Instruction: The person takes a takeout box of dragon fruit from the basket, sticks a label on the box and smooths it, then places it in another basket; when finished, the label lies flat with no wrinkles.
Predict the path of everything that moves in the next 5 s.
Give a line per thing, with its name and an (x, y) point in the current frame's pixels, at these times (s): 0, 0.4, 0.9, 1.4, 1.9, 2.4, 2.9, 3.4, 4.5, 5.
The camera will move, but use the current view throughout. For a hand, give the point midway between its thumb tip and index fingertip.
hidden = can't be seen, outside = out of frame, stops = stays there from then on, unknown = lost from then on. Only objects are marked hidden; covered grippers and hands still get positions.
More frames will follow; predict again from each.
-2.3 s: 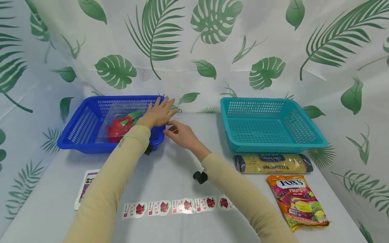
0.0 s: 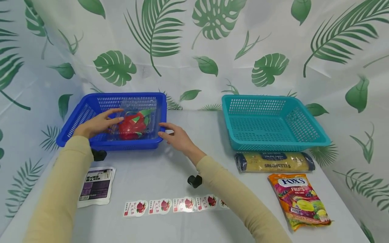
clear plastic box with dragon fruit: (133, 122) (134, 122) (134, 122) (134, 121) (133, 117) (133, 111) (140, 104) (152, 103) (174, 111) (181, 115)
left hand: (131, 114) (132, 114) (131, 114) (130, 112) (127, 106) (126, 100) (133, 91) (145, 91) (167, 100) (175, 106)
right hand: (165, 128) (166, 128) (166, 128) (166, 128) (166, 128) (171, 116) (169, 103) (177, 101) (197, 106) (206, 109)

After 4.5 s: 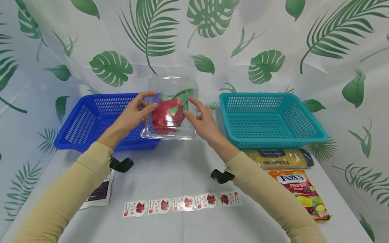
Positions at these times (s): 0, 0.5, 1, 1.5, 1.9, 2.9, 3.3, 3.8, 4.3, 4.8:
clear plastic box with dragon fruit: (170, 110) (178, 114) (184, 118) (188, 126) (192, 130) (194, 136) (194, 137) (194, 136) stops
left hand: (163, 100) (171, 105) (178, 111) (182, 119) (185, 125) (187, 133) (188, 135) (186, 137) (185, 134) (182, 143)
right hand: (193, 105) (203, 108) (209, 110) (212, 118) (216, 122) (217, 128) (218, 130) (218, 133) unknown

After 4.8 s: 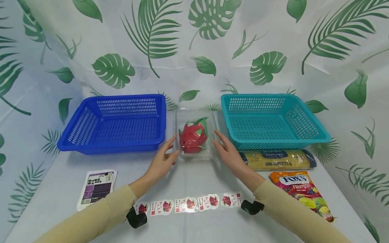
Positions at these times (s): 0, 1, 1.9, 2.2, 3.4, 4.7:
left hand: (184, 144) (206, 191) (218, 200) stops
right hand: (221, 135) (240, 168) (236, 188) (234, 194) (232, 198) (230, 196)

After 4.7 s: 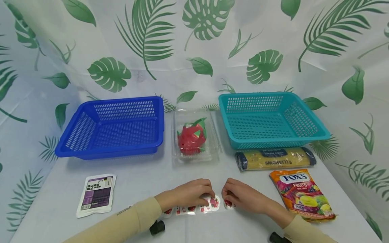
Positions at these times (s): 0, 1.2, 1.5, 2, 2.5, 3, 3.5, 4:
dragon fruit label sticker: (230, 202) (234, 200) (235, 190) (235, 170) (230, 168) (222, 167) (218, 161) (217, 158)
left hand: (218, 201) (218, 202) (218, 202) (219, 201) (228, 168) (227, 166) (222, 159) (222, 155)
right hand: (230, 197) (234, 191) (237, 182) (243, 163) (238, 162) (232, 160) (228, 157) (227, 153)

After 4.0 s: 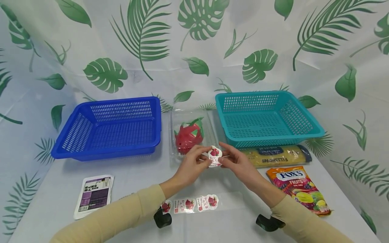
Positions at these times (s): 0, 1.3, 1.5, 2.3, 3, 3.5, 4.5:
dragon fruit label sticker: (215, 157) (198, 125) (196, 123) (191, 125) (191, 126) stops
left hand: (219, 154) (203, 125) (200, 123) (196, 123) stops
right hand: (224, 151) (207, 124) (205, 123) (200, 123) (200, 124) stops

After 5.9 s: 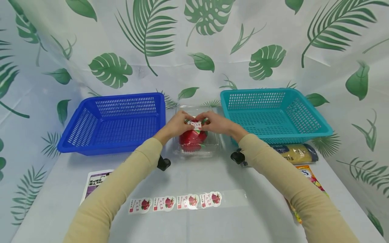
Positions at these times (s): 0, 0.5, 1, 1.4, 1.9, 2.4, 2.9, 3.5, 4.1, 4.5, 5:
left hand: (201, 124) (201, 124) (201, 123) (201, 124) (201, 123) (201, 124) (201, 122) (191, 123) (192, 128) (194, 133) (194, 133)
right hand: (204, 124) (203, 124) (203, 123) (204, 123) (202, 124) (204, 124) (206, 123) (219, 122) (218, 129) (222, 131) (222, 131)

